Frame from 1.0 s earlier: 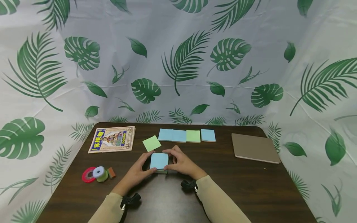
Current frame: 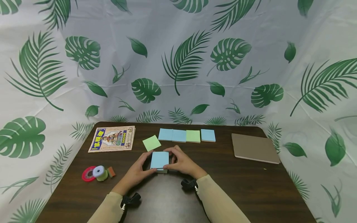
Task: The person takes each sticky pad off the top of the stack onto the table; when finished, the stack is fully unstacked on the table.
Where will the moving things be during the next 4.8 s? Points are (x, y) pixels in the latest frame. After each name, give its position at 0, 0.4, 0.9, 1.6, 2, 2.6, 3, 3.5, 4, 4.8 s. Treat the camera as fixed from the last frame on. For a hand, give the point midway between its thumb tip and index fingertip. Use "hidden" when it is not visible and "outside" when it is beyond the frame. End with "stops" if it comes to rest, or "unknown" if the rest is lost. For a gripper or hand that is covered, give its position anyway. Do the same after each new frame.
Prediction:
blue sticky pad: (160, 159) (163, 156) (166, 151) (174, 146) stops
right hand: (165, 159) (168, 155) (172, 148) (180, 144) (179, 145) (177, 147) (177, 149) (176, 149) (170, 152) (163, 162)

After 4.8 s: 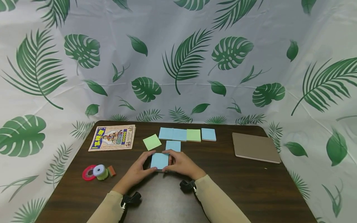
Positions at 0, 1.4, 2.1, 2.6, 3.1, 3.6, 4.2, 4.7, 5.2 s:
blue sticky pad: (160, 160) (163, 159) (183, 148) (191, 150) stops
right hand: (164, 161) (167, 159) (188, 145) (195, 146) (192, 147) (191, 148) (189, 144) (176, 151) (168, 158)

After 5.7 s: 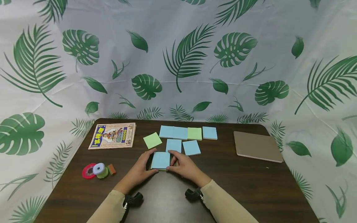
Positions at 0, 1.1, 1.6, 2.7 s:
blue sticky pad: (161, 160) (161, 160) (162, 161) (197, 147)
right hand: (168, 159) (168, 160) (171, 163) (204, 140)

